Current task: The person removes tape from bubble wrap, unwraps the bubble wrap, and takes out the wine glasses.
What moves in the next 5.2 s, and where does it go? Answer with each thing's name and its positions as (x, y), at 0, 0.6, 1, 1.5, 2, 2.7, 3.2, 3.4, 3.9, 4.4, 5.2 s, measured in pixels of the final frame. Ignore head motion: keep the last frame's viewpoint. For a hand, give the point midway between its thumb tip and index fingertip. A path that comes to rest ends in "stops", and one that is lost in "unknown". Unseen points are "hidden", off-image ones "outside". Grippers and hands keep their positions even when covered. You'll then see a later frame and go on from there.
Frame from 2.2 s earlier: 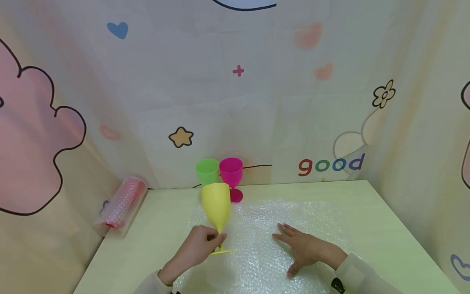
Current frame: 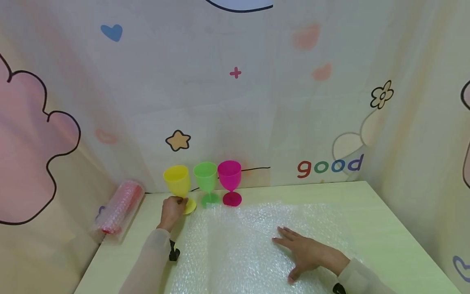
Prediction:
red plastic wine glass: (123, 204) (123, 204) (123, 204) (123, 204) (123, 204) (126, 202) (129, 204) (129, 205) (128, 200) (130, 193) (166, 186)
bubble wrap sheet: (120, 210) (120, 210) (120, 210) (120, 210) (120, 210) (125, 208) (128, 210) (127, 210) (127, 205) (129, 197) (165, 191)
left hand: (193, 199) (193, 201) (188, 203) (169, 201) (138, 196) (134, 206) (136, 206) (135, 207) (132, 207) (133, 203) (164, 200)

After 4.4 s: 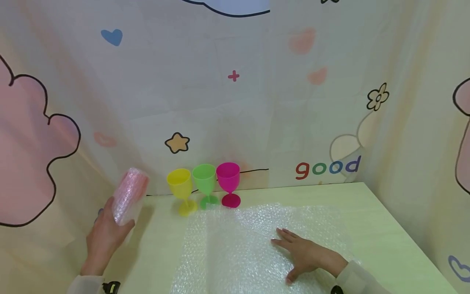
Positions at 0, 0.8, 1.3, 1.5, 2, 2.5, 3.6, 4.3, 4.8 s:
red plastic wine glass: (129, 194) (165, 187) (206, 195) (220, 199) (226, 213) (233, 227) (249, 233) stops
bubble wrap sheet: (128, 198) (164, 192) (203, 199) (218, 203) (224, 217) (232, 234) (250, 244) (253, 245) (253, 247)
left hand: (133, 205) (163, 201) (198, 209) (211, 212) (219, 219) (230, 228) (244, 235) (251, 236) (253, 239)

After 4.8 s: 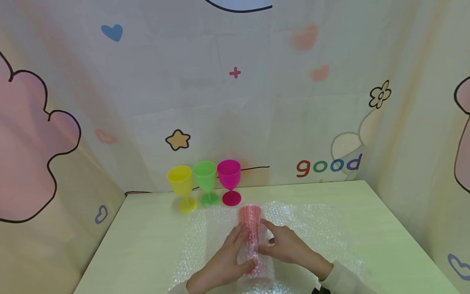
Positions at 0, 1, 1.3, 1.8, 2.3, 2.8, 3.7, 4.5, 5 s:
bubble wrap sheet: (254, 244) (255, 245) (255, 245) (255, 245) (256, 246) (256, 246) (256, 246) (262, 248) (263, 248)
left hand: (254, 237) (256, 237) (257, 234) (257, 235) (258, 235) (258, 236) (254, 234) (264, 230) (262, 231)
right hand: (258, 228) (263, 225) (260, 218) (261, 219) (264, 222) (263, 221) (266, 216) (269, 220) (270, 204)

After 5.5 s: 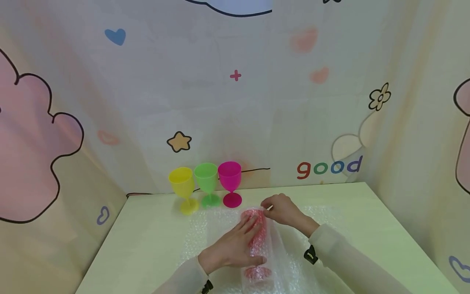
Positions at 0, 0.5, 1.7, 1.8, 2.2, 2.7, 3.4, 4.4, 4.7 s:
right hand: (263, 205) (268, 204) (262, 206) (262, 206) (268, 205) (271, 203) (265, 206) (279, 202) (283, 203)

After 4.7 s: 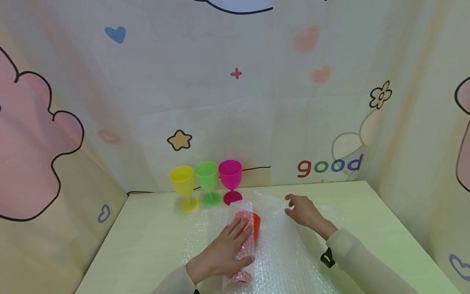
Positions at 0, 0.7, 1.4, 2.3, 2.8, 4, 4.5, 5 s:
bubble wrap sheet: (272, 243) (266, 245) (261, 245) (254, 245) (248, 245) stops
left hand: (255, 236) (251, 235) (234, 237) (234, 235) (218, 243) (218, 250) (219, 247) (234, 237)
right hand: (283, 201) (270, 243) unknown

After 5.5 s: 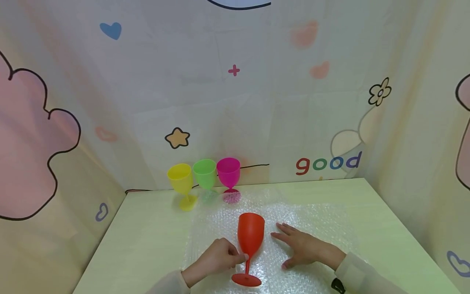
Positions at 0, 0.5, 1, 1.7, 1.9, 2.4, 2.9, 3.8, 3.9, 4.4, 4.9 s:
red plastic wine glass: (250, 240) (251, 241) (248, 240) (242, 227) (237, 220) (224, 207) (199, 193) (159, 188) (158, 190) (160, 196) (161, 200)
left hand: (245, 254) (252, 261) (250, 260) (244, 250) (240, 245) (228, 231) (209, 215) (180, 204) (179, 204) (177, 208) (177, 211)

